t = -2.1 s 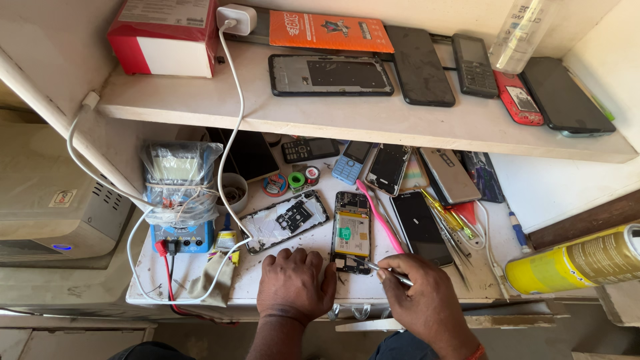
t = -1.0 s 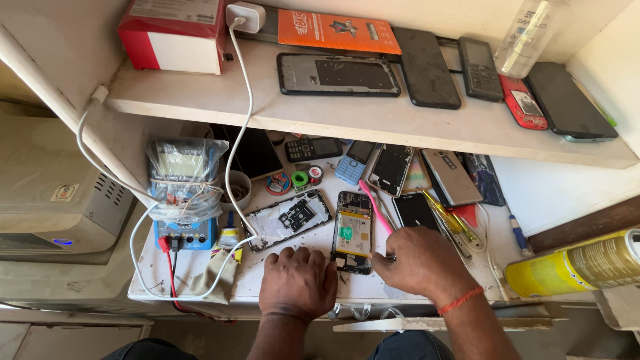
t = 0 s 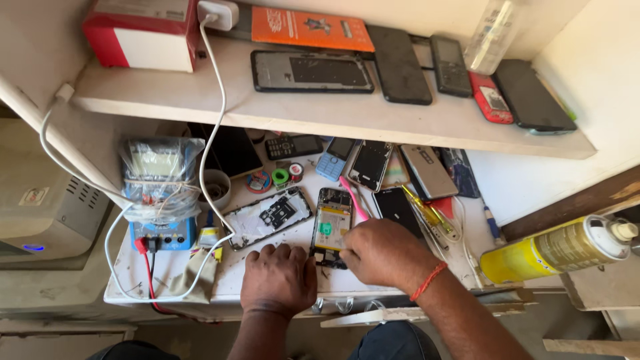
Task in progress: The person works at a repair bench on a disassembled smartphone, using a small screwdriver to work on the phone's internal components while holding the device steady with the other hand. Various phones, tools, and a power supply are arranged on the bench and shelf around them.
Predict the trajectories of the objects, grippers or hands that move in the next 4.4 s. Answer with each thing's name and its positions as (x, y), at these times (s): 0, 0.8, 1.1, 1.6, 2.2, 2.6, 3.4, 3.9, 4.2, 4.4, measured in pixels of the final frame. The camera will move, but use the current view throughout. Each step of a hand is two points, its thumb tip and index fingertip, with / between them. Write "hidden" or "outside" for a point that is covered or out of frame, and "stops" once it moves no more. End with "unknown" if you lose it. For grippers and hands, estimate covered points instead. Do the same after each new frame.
small silver screwdriver: (345, 251) (349, 246) (353, 237) (356, 246) stops
right hand: (344, 258)/(359, 257) (344, 252)/(335, 236) (340, 244)/(350, 206) (346, 253)/(362, 216) (344, 251)/(357, 212) (346, 250)/(361, 213) (341, 252)/(351, 218) (345, 254)/(352, 211) (346, 249)/(360, 207) (345, 254)/(363, 208)

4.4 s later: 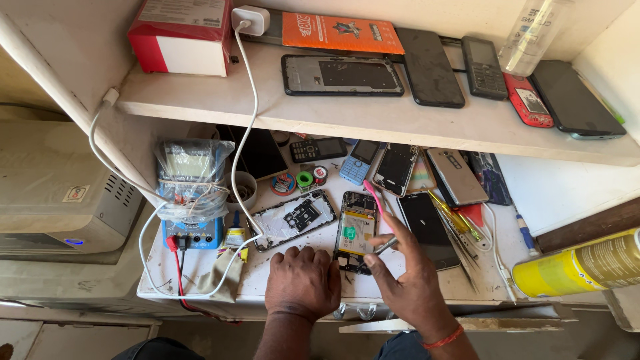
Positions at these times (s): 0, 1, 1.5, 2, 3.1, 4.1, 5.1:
small silver screwdriver: (382, 249) (422, 248) (421, 251) (423, 258) (400, 277) (404, 278) (377, 276)
right hand: (369, 259)/(388, 213) (410, 251)/(438, 223) (408, 252)/(434, 225) (415, 257)/(427, 252) (401, 286)/(406, 281) (399, 284)/(391, 252) (370, 280)/(368, 269)

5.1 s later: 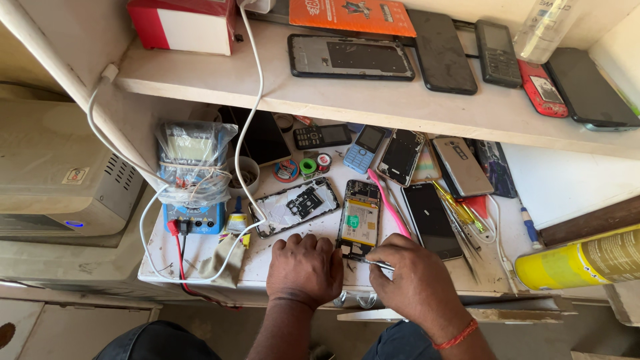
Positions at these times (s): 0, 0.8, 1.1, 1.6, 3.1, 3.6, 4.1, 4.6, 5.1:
small silver screwdriver: (378, 264) (375, 257) (375, 257) (375, 254) (378, 253) (365, 231) (368, 243) (372, 242) (374, 240)
right hand: (371, 268)/(370, 257) (374, 264)/(371, 254) (374, 263)/(374, 257) (376, 260)/(374, 255) (378, 258)/(377, 253) (355, 241)/(352, 215) (360, 246)/(360, 211) (367, 248)/(368, 209) (363, 243)/(370, 212)

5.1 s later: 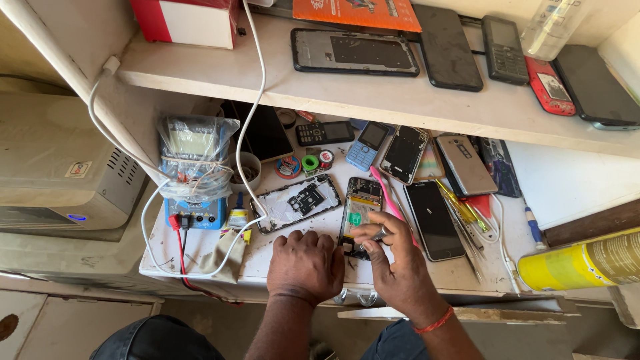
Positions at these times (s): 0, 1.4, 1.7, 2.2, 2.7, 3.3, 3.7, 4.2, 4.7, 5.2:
right hand: (365, 241)/(373, 210) (367, 245)/(384, 201) (368, 245)/(387, 200) (369, 245)/(383, 202) (369, 242)/(387, 196) (367, 242)/(377, 200) (365, 247)/(380, 203) (370, 245)/(386, 203) (367, 243)/(383, 206) (370, 247)/(383, 207)

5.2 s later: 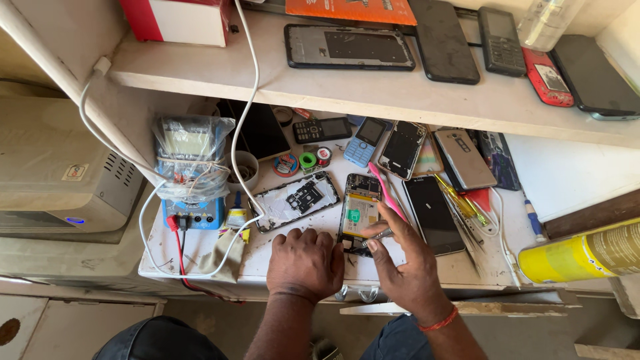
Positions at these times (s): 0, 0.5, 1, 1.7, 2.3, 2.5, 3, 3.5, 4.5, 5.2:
small silver screwdriver: (377, 237) (375, 238) (375, 234) (408, 229) (421, 233) (424, 246) (417, 250) (415, 245) (410, 235) (379, 247)
right hand: (369, 243)/(381, 203) (366, 245)/(385, 203) (369, 243)/(386, 201) (398, 234)/(433, 201) (411, 236)/(435, 226) (416, 244)/(427, 241) (413, 252)/(412, 236) (412, 255)/(397, 226) (419, 241)/(414, 225) (370, 251)/(371, 243)

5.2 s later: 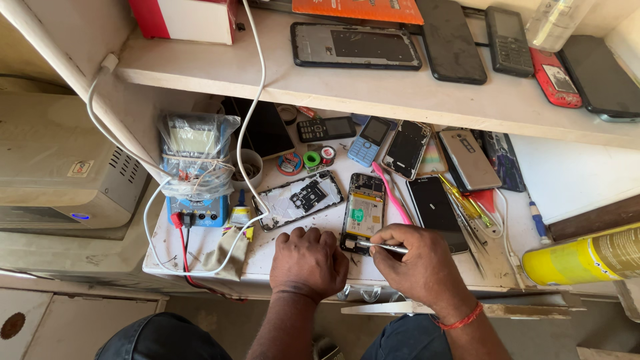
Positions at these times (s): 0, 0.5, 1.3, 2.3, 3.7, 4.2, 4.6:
small silver screwdriver: (382, 247) (377, 248) (359, 235) (351, 225) (358, 220) stops
right hand: (374, 250)/(374, 242) (371, 250)/(371, 244) (360, 239)/(362, 231) (339, 233)/(346, 196) (349, 229)/(360, 191) (350, 232)/(354, 195) (350, 231)/(358, 191)

